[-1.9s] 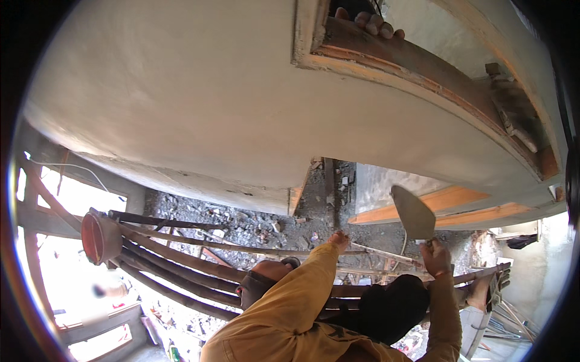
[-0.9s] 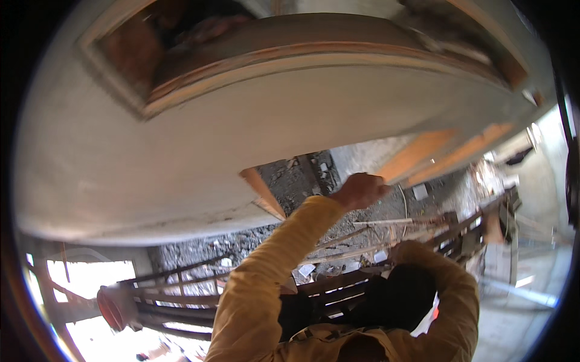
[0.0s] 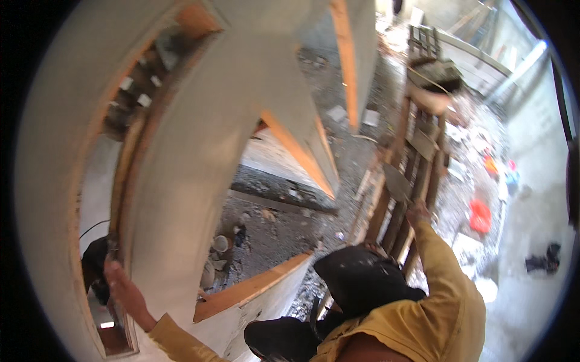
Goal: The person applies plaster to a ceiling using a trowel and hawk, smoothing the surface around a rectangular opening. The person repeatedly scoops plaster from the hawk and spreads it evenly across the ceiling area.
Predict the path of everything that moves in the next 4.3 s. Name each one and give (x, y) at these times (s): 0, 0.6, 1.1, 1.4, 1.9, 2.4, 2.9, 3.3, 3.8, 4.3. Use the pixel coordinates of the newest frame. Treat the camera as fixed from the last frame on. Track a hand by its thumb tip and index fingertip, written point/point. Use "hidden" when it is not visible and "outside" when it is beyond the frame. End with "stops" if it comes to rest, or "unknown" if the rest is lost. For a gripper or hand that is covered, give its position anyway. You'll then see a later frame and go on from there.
pointed steel trowel with wooden handle: (400, 186) (403, 187) (404, 191) (410, 193) (406, 178) (286, 66) (251, 50) (257, 32) (228, 57) (209, 51)
left hand: (113, 266)/(107, 258) (104, 258)/(105, 260) (97, 262)/(101, 271) (109, 278)/(109, 276) (128, 265)/(109, 258) (137, 259)/(113, 248) (126, 257)/(110, 253) (117, 265)/(108, 263) (116, 266)/(109, 269) (129, 256)/(110, 254)
right hand: (410, 207)/(413, 205) (410, 211)/(415, 206) (409, 214)/(417, 208) (415, 216)/(422, 209) (408, 202)/(414, 197) (313, 129)/(317, 106) (277, 83)/(280, 67) (310, 68)/(302, 51) (293, 56)/(273, 45) (257, 48)/(263, 47)

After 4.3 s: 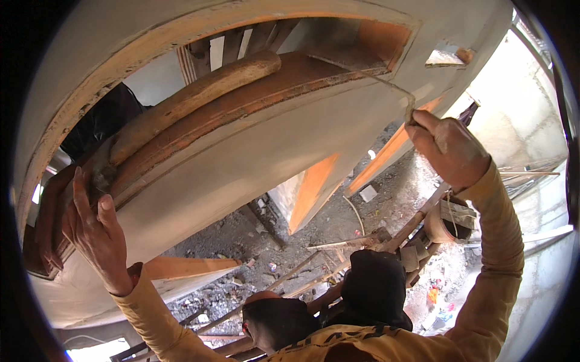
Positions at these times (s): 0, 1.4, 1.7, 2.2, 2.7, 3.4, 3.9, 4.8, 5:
pointed steel trowel with wooden handle: (376, 79) (415, 183) (385, 234) (384, 272) (376, 251) (388, 180) (380, 180) (381, 171) (387, 167)
left hand: (104, 197)/(79, 169) (80, 195)/(60, 170) (66, 188)/(55, 175) (70, 225)/(53, 207) (289, 228)/(287, 219) (381, 162)/(369, 158) (371, 138)/(359, 135) (366, 131)/(362, 133) (372, 130)/(368, 131)
right hand: (418, 131)/(418, 131) (409, 204)/(410, 203) (379, 246)/(376, 246) (392, 287)/(393, 286) (377, 276)/(382, 273) (383, 218)/(389, 204) (378, 219)/(391, 198) (383, 213)/(389, 196) (387, 207)/(390, 193)

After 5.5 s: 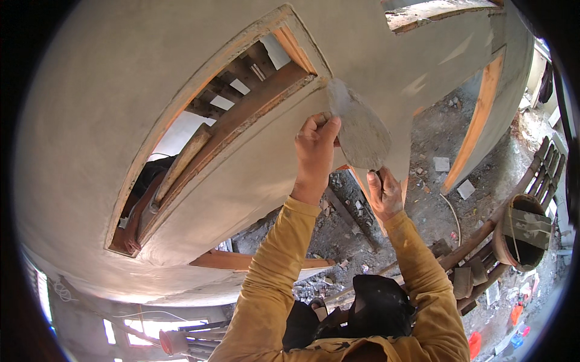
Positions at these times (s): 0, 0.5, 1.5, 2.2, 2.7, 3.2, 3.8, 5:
pointed steel trowel with wooden handle: (362, 134) (354, 127) (345, 118) (341, 107) (331, 76) (338, 82) (327, 74) (335, 77)
left hand: (335, 118)/(336, 118) (328, 112)/(327, 114) (317, 106)/(317, 110) (310, 89)/(307, 93) (297, 60)/(294, 65) (300, 60)/(301, 63) (286, 56)/(288, 59) (296, 62)/(299, 65)
right hand: (368, 177)/(373, 162) (360, 168)/(364, 156) (353, 160)/(354, 148) (348, 155)/(353, 136) (343, 136)/(340, 122) (345, 130)/(355, 118) (339, 121)/(350, 109) (355, 125)/(365, 111)

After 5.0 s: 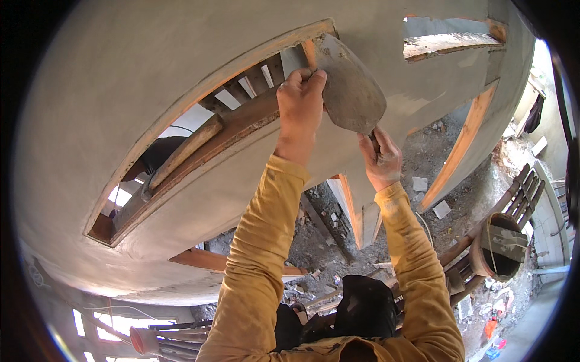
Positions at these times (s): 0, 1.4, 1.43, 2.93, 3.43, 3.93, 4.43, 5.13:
pointed steel trowel with wooden handle: (352, 92) (311, 128) (320, 123) (343, 99) (279, 132) (360, 230) (389, 110) (341, 154)
left hand: (322, 73)/(321, 76) (268, 115)/(273, 113) (278, 110)/(282, 109) (308, 78)/(308, 80) (242, 124)/(243, 118) (314, 197)/(313, 194) (353, 252)/(346, 239) (310, 143)/(323, 143)
right hand: (361, 138)/(370, 127) (331, 169)/(338, 154) (336, 167)/(344, 153) (349, 145)/(359, 136) (312, 172)/(319, 156) (382, 249)/(387, 235) (420, 145)/(423, 127) (383, 175)/(385, 165)

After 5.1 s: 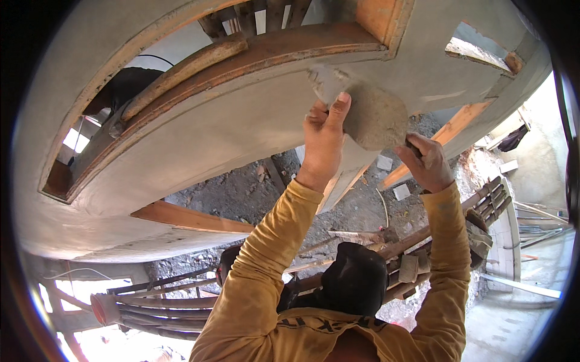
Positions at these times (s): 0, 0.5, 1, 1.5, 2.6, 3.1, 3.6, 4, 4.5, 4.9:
pointed steel trowel with wooden handle: (370, 114) (427, 94) (360, 88) (240, 128) (299, 91) (178, 133) (267, 105) (187, 127) (241, 209) (338, 218)
left hand: (351, 93)/(356, 97) (401, 71)/(403, 79) (314, 78)/(322, 75) (190, 131)/(194, 132) (238, 94)/(252, 94) (131, 157)/(138, 153) (201, 113)/(219, 117) (133, 149)/(145, 149) (203, 202)/(202, 193) (250, 237)/(247, 222)
right hand: (402, 146)/(403, 136) (452, 127)/(455, 132) (400, 118)/(407, 120) (291, 134)/(305, 122) (345, 112)/(355, 110) (214, 137)/(233, 126) (318, 129)/(327, 125) (213, 142)/(236, 133) (272, 221)/(283, 207) (348, 236)/(357, 238)

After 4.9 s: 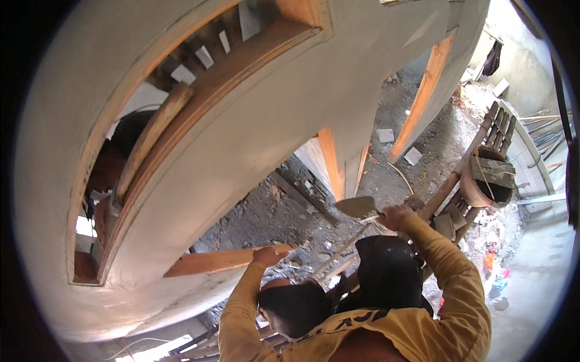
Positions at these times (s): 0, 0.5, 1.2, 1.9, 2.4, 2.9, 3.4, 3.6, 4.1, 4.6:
pointed steel trowel with wooden handle: (359, 207) (399, 238) (370, 160) (405, 238) (413, 236) (413, 236) (413, 236) (413, 236) hidden hidden
flat rectangular plastering hawk: (494, 172) (494, 172) (494, 172) (494, 172) (489, 171) (497, 174) (542, 181) (512, 167) (429, 155) (397, 158)
left hand: (284, 256)/(276, 243) (302, 230)/(303, 219) (343, 127)/(339, 124) (327, 226)/(321, 222) (316, 226)/(309, 221) (318, 224)/(311, 220) (362, 225)/(357, 219) (397, 217)/(393, 211) (397, 206)/(397, 191) (389, 191)/(389, 169)
right hand: (375, 221)/(384, 218) (404, 249)/(410, 248) (384, 195)/(389, 187) (400, 265)/(406, 262) (500, 184)/(507, 168) (519, 180)/(517, 170) (536, 190)/(536, 184) (505, 179)/(504, 169) (425, 171)/(422, 167) (394, 177)/(391, 178)

